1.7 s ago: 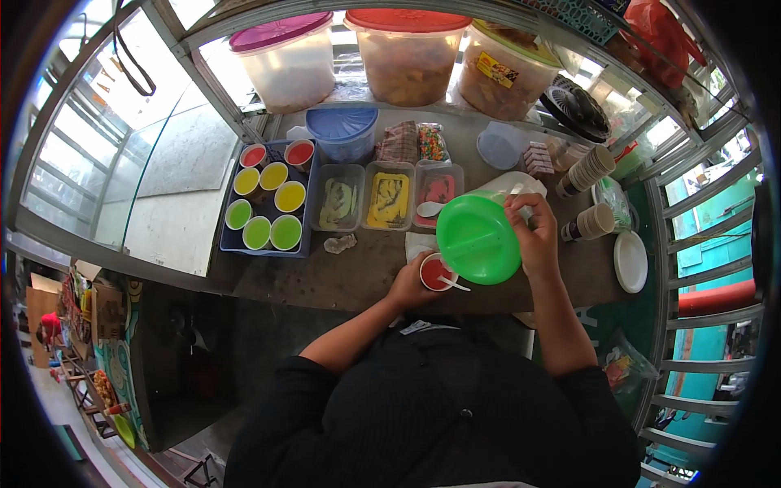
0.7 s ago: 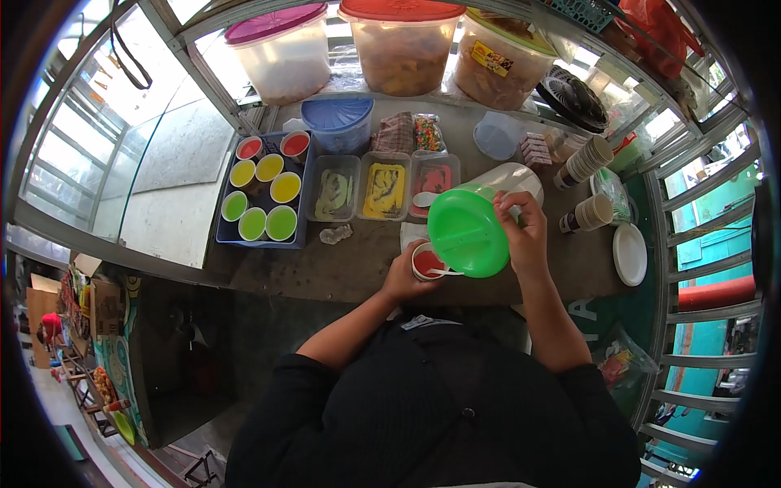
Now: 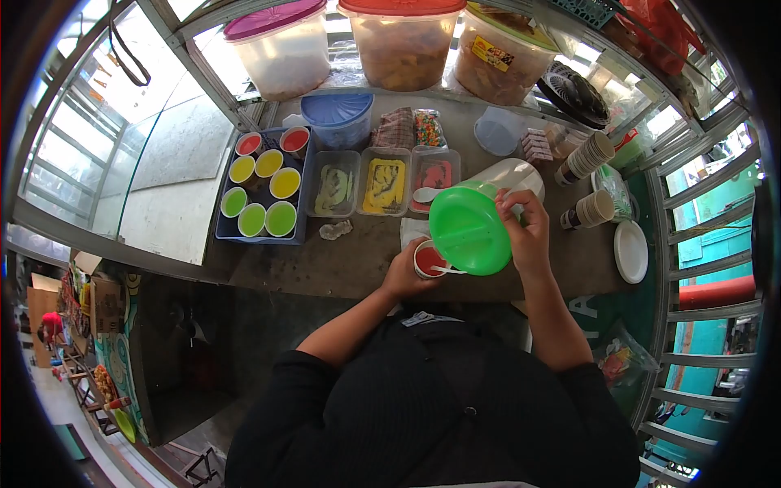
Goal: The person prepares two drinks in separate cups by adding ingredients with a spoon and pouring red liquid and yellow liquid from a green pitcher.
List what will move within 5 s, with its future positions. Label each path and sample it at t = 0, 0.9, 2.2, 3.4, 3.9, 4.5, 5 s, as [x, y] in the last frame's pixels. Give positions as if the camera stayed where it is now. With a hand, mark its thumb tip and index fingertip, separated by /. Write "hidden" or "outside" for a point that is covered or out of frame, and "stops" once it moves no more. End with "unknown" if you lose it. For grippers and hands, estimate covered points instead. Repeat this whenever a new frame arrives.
right hand: [498, 207]/[504, 207] [496, 205]/[501, 206] [499, 194]/[505, 192] [479, 218]/[497, 204] [482, 218]/[500, 207] [481, 220]/[498, 207] [510, 201]/[533, 183]

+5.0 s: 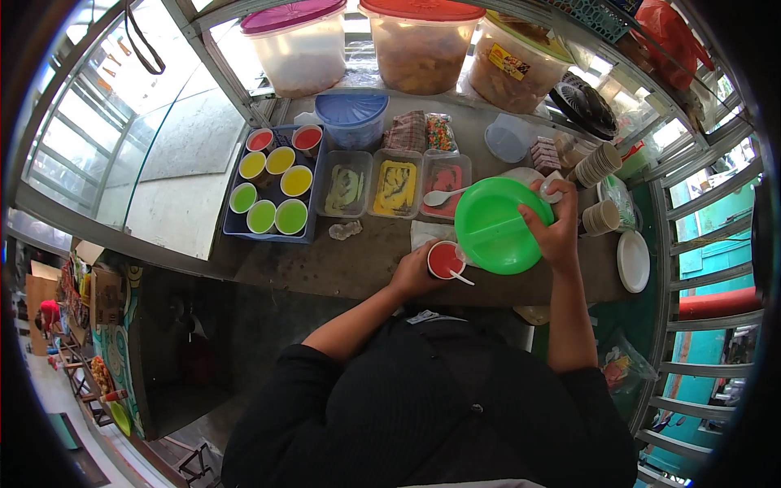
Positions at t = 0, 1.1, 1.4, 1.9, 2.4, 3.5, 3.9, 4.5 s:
clear pitcher with green lid: [504, 222] [558, 178] stops
paper cup of red drink: [445, 260] [441, 262] [444, 264] [442, 265] [443, 267] [373, 251] [374, 247] [375, 238]
white plastic spoon: [461, 277] [458, 275] [460, 273] [459, 259] [459, 265] [387, 238] [388, 257] [389, 248]
left hand: [451, 280]/[439, 239] [464, 273]/[432, 246] [466, 268]/[432, 250] [464, 266]/[428, 251] [465, 271]/[431, 252] [393, 273]/[366, 226] [398, 270]/[369, 221] [397, 263]/[371, 211]
right hand: [523, 208]/[546, 191] [603, 193]/[601, 194] [499, 277]/[494, 252] [466, 257]/[460, 252] [464, 259]/[458, 261] [395, 228]/[390, 220] [395, 262]/[386, 251] [399, 250]/[394, 245]

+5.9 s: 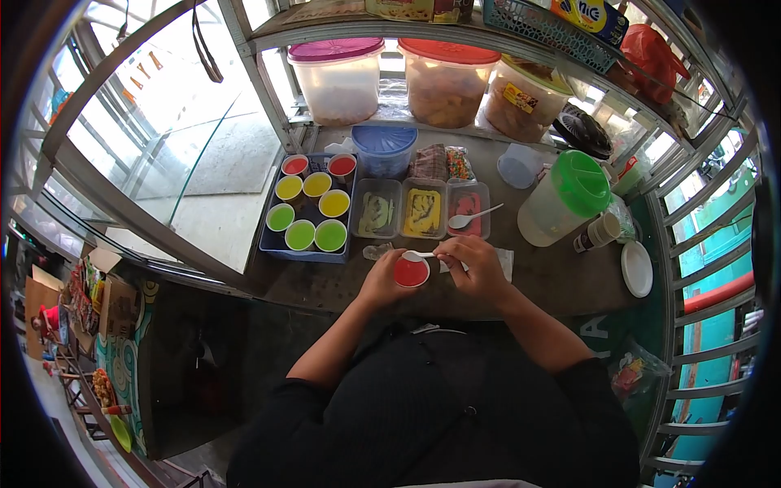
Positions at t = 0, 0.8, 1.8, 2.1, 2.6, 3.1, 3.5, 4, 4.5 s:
paper cup of red drink: [411, 271] [413, 274] [378, 252] [313, 201] [298, 188] [308, 199] stops
white plastic spoon: [421, 255] [433, 258] [465, 257] [465, 265] [463, 276] stops
left hand: [417, 287]/[406, 253] [421, 292]/[418, 253] [381, 274]/[383, 236] [322, 221]/[319, 184] [306, 204]/[298, 172] [316, 216]/[310, 187] [315, 220]/[312, 190] [319, 220]/[311, 190] [317, 222]/[311, 180]
right hand: [440, 259]/[438, 253] [458, 253]/[456, 249] [512, 241]/[503, 244] [507, 249]/[499, 252] [503, 259]/[495, 262] stops

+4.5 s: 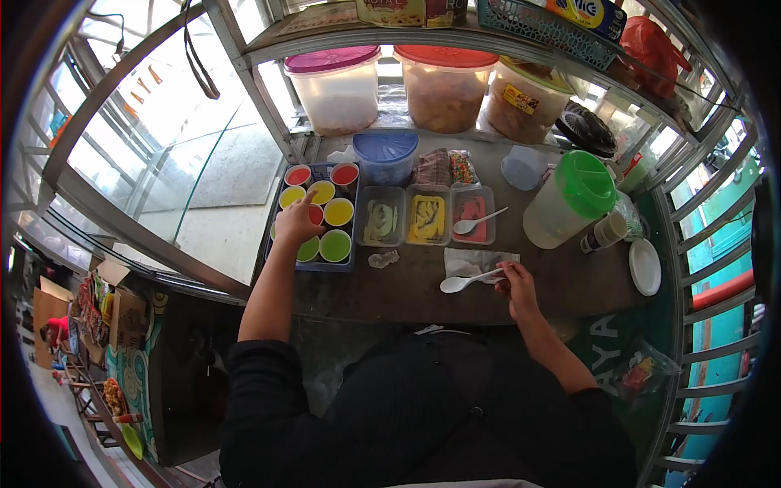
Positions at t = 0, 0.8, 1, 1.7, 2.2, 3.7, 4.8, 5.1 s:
paper cup of red drink: [314, 215] [309, 206] [301, 194] [436, 200] [559, 266] [617, 261] stops
white plastic spoon: [467, 281] [477, 282] [487, 282] [517, 281] [604, 288] [668, 240] hidden hidden
left hand: [321, 232]/[313, 190] [314, 223]/[311, 192] [308, 209]/[304, 181] [443, 220]/[456, 185] [563, 276]/[580, 258] [612, 283]/[626, 264] [538, 269]/[535, 253] [535, 270]/[533, 254]

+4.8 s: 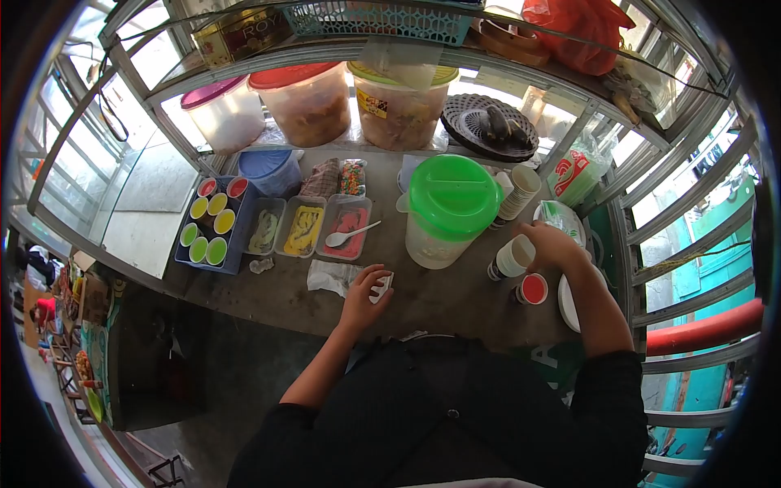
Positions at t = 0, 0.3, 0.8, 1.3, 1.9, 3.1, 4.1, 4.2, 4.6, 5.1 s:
white plastic spoon: hidden hidden hidden hidden [374, 282] [345, 279] stops
white plastic spoon: [348, 235] [348, 235] [348, 235] [348, 235] [348, 235] [346, 239] [308, 227] [305, 229] [298, 244] [281, 242]
paper cup with white inside: [520, 253] [522, 252] [537, 235] [416, 304] [301, 287] [273, 282] [273, 279] [273, 278] [272, 275] [273, 270]
left hand: [391, 292]/[389, 274] [390, 294]/[388, 275] [394, 297]/[393, 278] [421, 324]/[413, 274] [319, 302]/[297, 278] [273, 299]/[268, 264] [274, 294]/[264, 262] [274, 292]/[262, 260] [270, 288]/[260, 258] [272, 285]/[261, 257]
right hand: [532, 276]/[519, 235] [535, 276]/[524, 234] [547, 260]/[538, 214] [431, 324]/[402, 281] [408, 258]/[394, 264] [353, 239]/[356, 232] [312, 228]/[317, 227] [309, 230]/[315, 228] [300, 244]/[305, 243] [287, 243]/[291, 242]

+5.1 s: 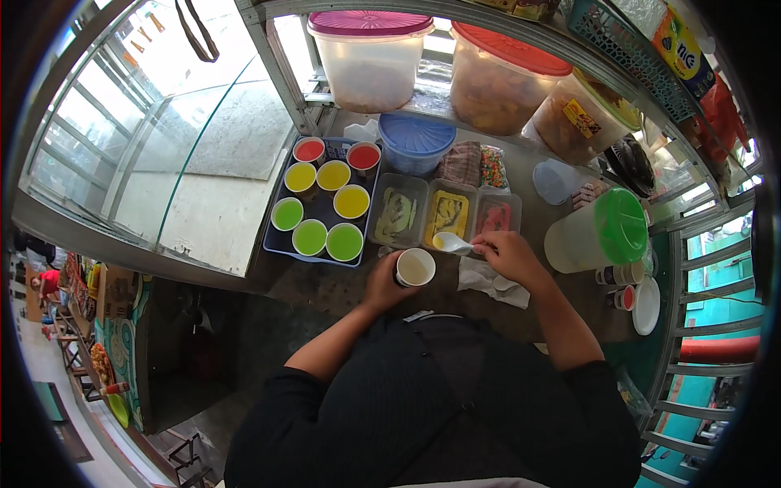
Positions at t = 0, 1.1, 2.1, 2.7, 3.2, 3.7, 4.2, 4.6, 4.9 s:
white plastic spoon: [459, 244] [439, 261] [453, 244] [434, 232] [409, 222] [400, 233] [419, 242] [423, 256] [431, 246]
paper cup with white inside: [415, 267] [411, 272] [383, 271] [384, 268] [392, 273] stops
left hand: [418, 286]/[405, 252] [419, 286]/[406, 252] [399, 292]/[375, 255] [401, 289]/[376, 250] [400, 292]/[381, 252] [398, 290]/[381, 254] [403, 288]/[382, 251] [401, 288]/[382, 252] [396, 288]/[383, 252]
right hand: [477, 248]/[475, 246] [458, 266]/[457, 259] [474, 250]/[473, 253] [458, 239]/[461, 242] [425, 224]/[434, 222] [414, 233]/[423, 231] [448, 247]/[453, 248] [453, 258]/[456, 260] [462, 250]/[464, 252]

